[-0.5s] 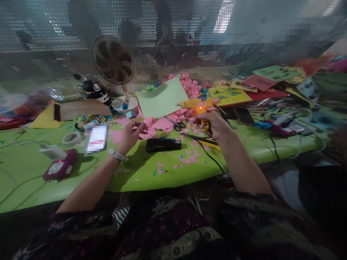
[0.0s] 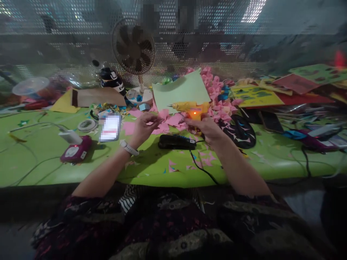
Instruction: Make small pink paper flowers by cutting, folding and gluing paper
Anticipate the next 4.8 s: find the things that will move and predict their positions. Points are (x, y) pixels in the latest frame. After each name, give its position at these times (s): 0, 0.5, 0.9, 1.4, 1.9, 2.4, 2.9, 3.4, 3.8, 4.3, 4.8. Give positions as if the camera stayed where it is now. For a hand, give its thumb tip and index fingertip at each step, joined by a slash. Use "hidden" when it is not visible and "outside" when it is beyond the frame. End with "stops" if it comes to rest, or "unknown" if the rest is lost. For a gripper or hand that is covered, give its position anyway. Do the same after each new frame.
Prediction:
yellow hot glue gun: (192, 110) (189, 116) (186, 118) (184, 119) (183, 119) (183, 121) (182, 122) (182, 122) (182, 122) (183, 122) (217, 122)
right hand: (183, 120)/(184, 120) (177, 126)/(179, 122) (176, 128)/(178, 122) (175, 129)/(174, 121) (175, 129)/(173, 120) (174, 130)/(170, 120) (174, 132)/(172, 124) (175, 131)/(173, 124) (174, 132)/(173, 124) (175, 131)/(173, 123) (208, 132)/(212, 124)

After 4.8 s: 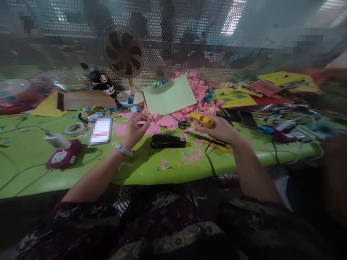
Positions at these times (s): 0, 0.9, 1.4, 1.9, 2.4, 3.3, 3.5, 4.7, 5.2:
yellow hot glue gun: (203, 120) (223, 131) stops
small pink paper flower: (149, 118) (150, 120) (151, 121) (155, 122) (164, 121) stops
left hand: (151, 120)/(149, 123) (152, 121)/(151, 122) (153, 122)/(152, 123) (157, 124)/(156, 125) (161, 127)/(161, 128) (161, 129)/(163, 126) (161, 129)/(163, 128) (162, 129)/(163, 129) (163, 130)/(161, 122)
right hand: (196, 130)/(199, 123) (179, 130)/(177, 131) (173, 131)/(172, 132) (167, 129)/(171, 125) (166, 124)/(171, 123) (165, 128)/(166, 127) (165, 129)/(166, 126) (165, 129)/(166, 128) (167, 126)/(169, 127)

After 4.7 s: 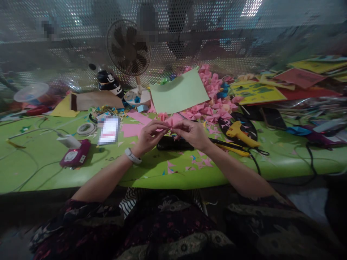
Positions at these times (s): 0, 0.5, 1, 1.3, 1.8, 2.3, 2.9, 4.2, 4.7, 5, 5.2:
left hand: (167, 131)/(169, 130) (168, 132)/(166, 122) (169, 130)/(164, 121) (169, 130)/(164, 122) (169, 131)/(162, 126) (169, 131)/(163, 128) (169, 132)/(166, 128) (168, 132)/(166, 129) (167, 134)/(168, 131) (167, 134)/(169, 132) (166, 132)/(166, 128)
right hand: (170, 131)/(172, 130) (172, 127)/(175, 128) (175, 123)/(173, 125) (175, 124)/(173, 126) (175, 124)/(174, 127) (174, 125)/(173, 127) (174, 126)/(172, 128) (175, 126)/(173, 125) (175, 126)/(175, 120) (174, 126)/(175, 118) (177, 123)/(178, 118)

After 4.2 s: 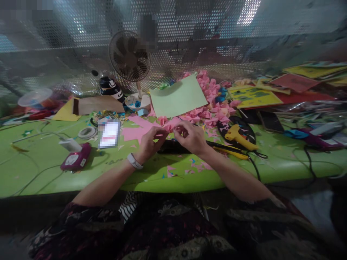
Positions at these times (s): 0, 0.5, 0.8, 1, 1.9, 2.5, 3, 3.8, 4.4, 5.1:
small pink paper flower: (170, 127) (171, 127) (171, 126) (172, 125) (169, 123) (167, 127) (217, 84) (173, 86) (173, 86) (167, 110)
left hand: (168, 135)/(165, 133) (167, 138)/(168, 135) (167, 137)/(168, 136) (165, 135)/(166, 132) (160, 128)/(157, 120) (163, 130)/(163, 132) (163, 130)/(163, 133) (167, 136)/(167, 139) (163, 130)/(162, 134) (161, 128)/(160, 133)
right hand: (175, 130)/(173, 128) (174, 130)/(175, 124) (173, 130)/(174, 122) (177, 127)/(177, 122) (177, 127)/(173, 126) (175, 129)/(170, 129) (222, 94)/(216, 94) (172, 116)/(174, 112) (182, 124)/(182, 126) (172, 113)/(173, 113)

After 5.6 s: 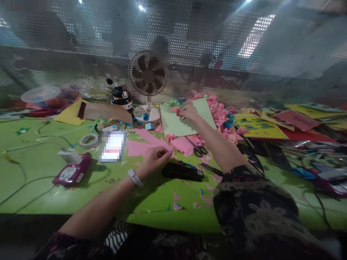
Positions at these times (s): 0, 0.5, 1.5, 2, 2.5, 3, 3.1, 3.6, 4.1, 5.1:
pink paper rectangle: (183, 145) (183, 145) (180, 145) (171, 155) (171, 152) (172, 153) (172, 153) (172, 153) (174, 152) (171, 150)
left hand: (173, 152)/(171, 157) (174, 155)/(172, 160) (169, 145)/(170, 151) (170, 148)/(170, 148) (174, 156)/(177, 151) (176, 159)/(178, 152) (176, 159)/(178, 153) (177, 159)/(179, 154) (176, 158)/(177, 153) (174, 157)/(171, 142)

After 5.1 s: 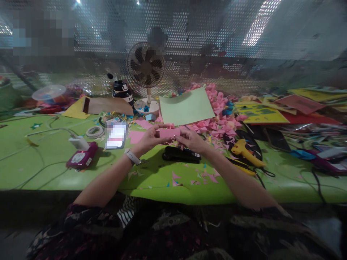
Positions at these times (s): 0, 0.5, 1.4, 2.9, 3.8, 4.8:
pink paper rectangle: (169, 134) (172, 131) (172, 134) (174, 134) (174, 135) (175, 141)
left hand: (172, 139)/(169, 127) (165, 133)/(163, 123) (168, 133)/(164, 139) (176, 141)/(176, 145) (177, 140)/(175, 146) (175, 142)/(173, 147)
right hand: (171, 138)/(177, 141) (176, 133)/(182, 137) (176, 140)/(171, 140) (174, 136)/(176, 138) (177, 132)/(180, 135) (175, 139)/(180, 148)

